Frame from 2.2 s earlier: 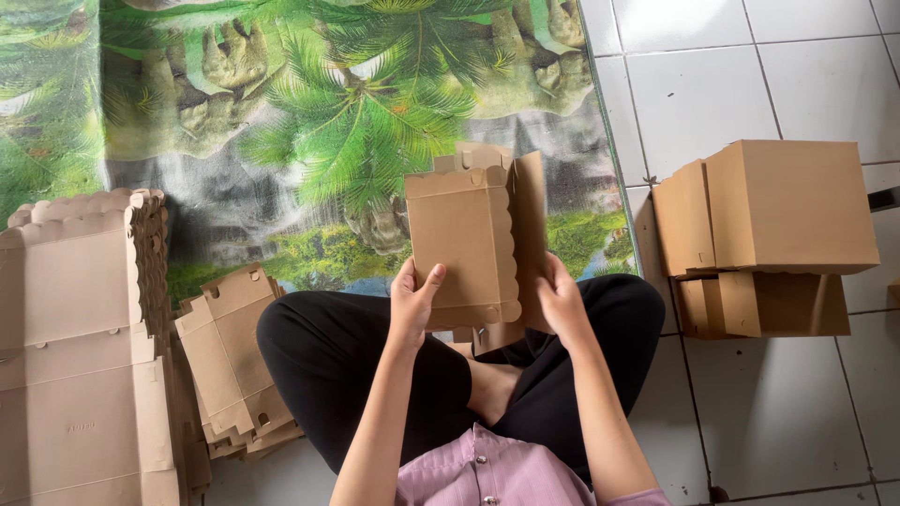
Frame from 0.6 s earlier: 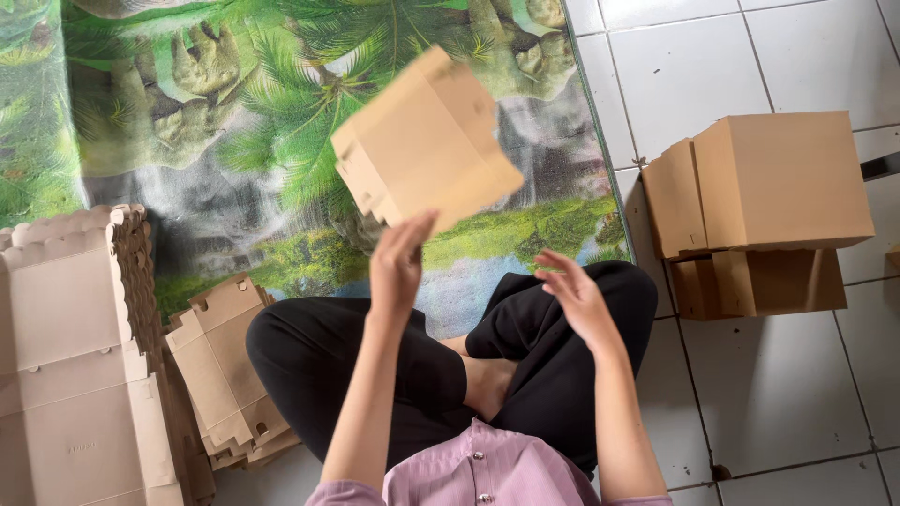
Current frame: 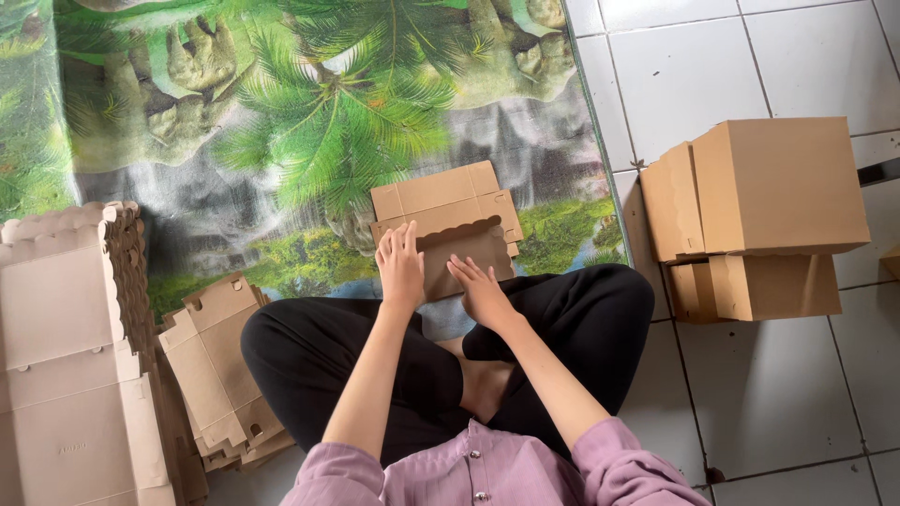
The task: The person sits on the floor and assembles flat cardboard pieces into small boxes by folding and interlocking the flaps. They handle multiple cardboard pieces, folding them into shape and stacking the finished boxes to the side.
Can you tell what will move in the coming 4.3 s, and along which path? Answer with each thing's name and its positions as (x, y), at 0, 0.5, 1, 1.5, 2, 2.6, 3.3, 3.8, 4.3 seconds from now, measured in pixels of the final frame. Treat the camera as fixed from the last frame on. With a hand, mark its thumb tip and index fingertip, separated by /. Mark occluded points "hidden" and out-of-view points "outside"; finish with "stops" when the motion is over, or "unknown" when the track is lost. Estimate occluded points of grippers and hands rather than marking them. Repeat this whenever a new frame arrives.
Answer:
left hand: (419, 257)/(414, 226) (431, 301)/(438, 272) (431, 304)/(439, 272) (431, 309)/(439, 273) (432, 313)/(438, 273) (433, 312)/(438, 272) (467, 316)/(478, 296) stops
right hand: (471, 296)/(449, 266) (466, 289)/(444, 253) (486, 297)/(471, 263) (492, 268)/(512, 242) (489, 267)/(495, 241) (474, 288)/(466, 256) (483, 287)/(468, 255) (482, 285)/(471, 254) (486, 286)/(475, 249)

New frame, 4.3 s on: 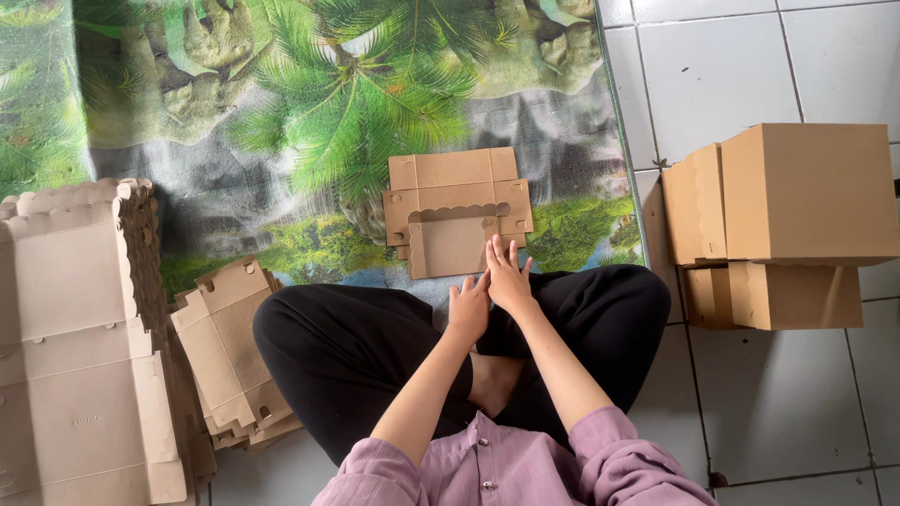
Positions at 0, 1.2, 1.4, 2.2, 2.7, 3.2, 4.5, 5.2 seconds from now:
left hand: (480, 306)/(490, 288) (473, 301)/(489, 285) (471, 300)/(493, 280) (431, 292)/(430, 264) (440, 311)/(440, 277) (433, 305)/(439, 277) stops
right hand: (500, 282)/(490, 244) (502, 286)/(491, 251) (506, 295)/(495, 261) (508, 298)/(495, 263) (444, 293)/(419, 267) (447, 276)/(416, 247) (431, 274)/(422, 245) (439, 274)/(425, 243)

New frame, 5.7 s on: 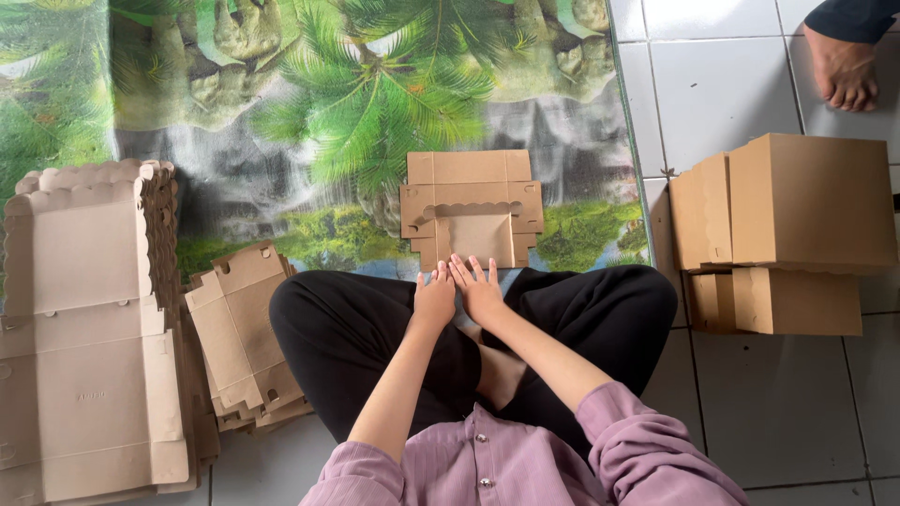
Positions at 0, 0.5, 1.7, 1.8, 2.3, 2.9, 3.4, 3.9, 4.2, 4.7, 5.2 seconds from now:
left hand: (444, 295)/(450, 272) (456, 281)/(466, 259) (454, 301)/(454, 256) stops
right hand: (473, 294)/(451, 265) (529, 261)/(519, 242) (510, 241)/(512, 210) (511, 241)/(512, 211) (504, 239)/(509, 208) (503, 239)/(511, 206) (476, 249)/(480, 243) (437, 232)/(423, 204) (429, 233)/(429, 216) (433, 223)/(428, 216) (445, 247)/(441, 214)

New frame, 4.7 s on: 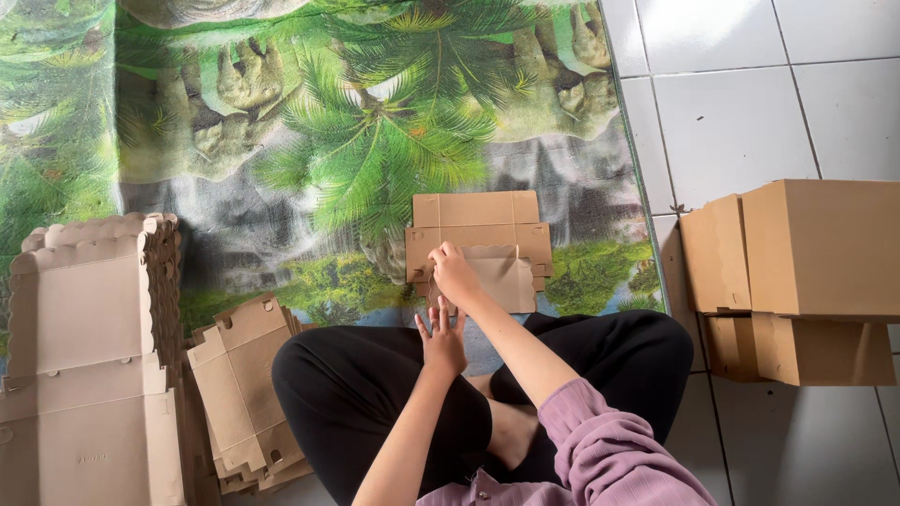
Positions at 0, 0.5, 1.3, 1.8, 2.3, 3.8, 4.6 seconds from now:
left hand: (454, 357)/(461, 309) (455, 356)/(458, 309) (456, 355)/(461, 311) (454, 354)/(459, 306) (452, 344)/(461, 304) (459, 291)/(458, 263) (450, 314)/(457, 266)
right hand: (437, 270)/(431, 263) (450, 294)/(445, 260) (461, 300)/(453, 253) (455, 281)/(448, 243) (507, 281)/(493, 262) (498, 306)/(477, 255) (516, 304)/(519, 249)

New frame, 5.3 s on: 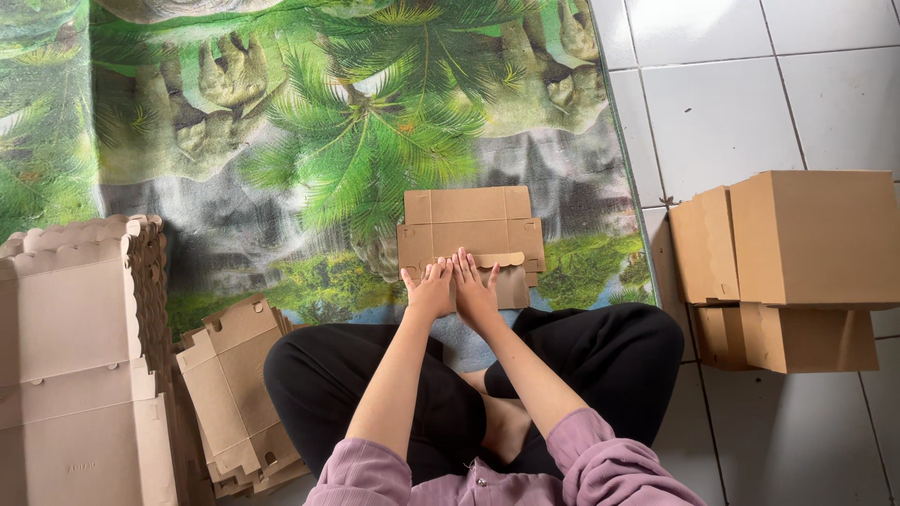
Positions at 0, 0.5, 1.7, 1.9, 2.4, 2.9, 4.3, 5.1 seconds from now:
left hand: (439, 297)/(450, 262) (442, 290)/(450, 262) (435, 326)/(413, 291) (441, 327)/(426, 293) (462, 344)/(458, 301) (464, 346)/(459, 302) (460, 344)/(457, 302) (461, 351)/(459, 313)
right hand: (471, 294)/(453, 257) (489, 302)/(471, 259) (525, 302)/(531, 274) (526, 301)/(521, 276) (508, 321)/(499, 286) (510, 313)/(500, 266) (500, 330)/(497, 323) (456, 309)/(437, 275)

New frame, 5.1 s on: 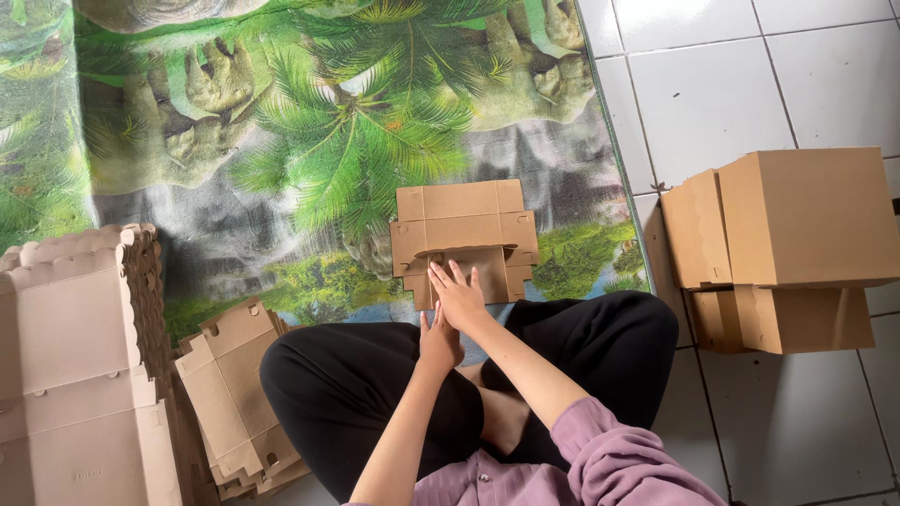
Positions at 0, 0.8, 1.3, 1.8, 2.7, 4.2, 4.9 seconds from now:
brown cardboard box blank with scalloped edges: (464, 245) (465, 246) (465, 247) (466, 247) (477, 263) (469, 216) (462, 213)
left hand: (458, 344)/(454, 307) (457, 342)/(458, 306) (456, 340)/(454, 299) (456, 338)/(453, 298) (406, 315)/(393, 292) (466, 324)/(456, 284) (466, 332)/(472, 295)
right hand: (451, 302)/(431, 270) (465, 317)/(439, 289) (524, 289)/(523, 280) (495, 301)/(511, 290) (529, 291)/(534, 297) (491, 308)/(495, 278) (489, 309)/(489, 280)

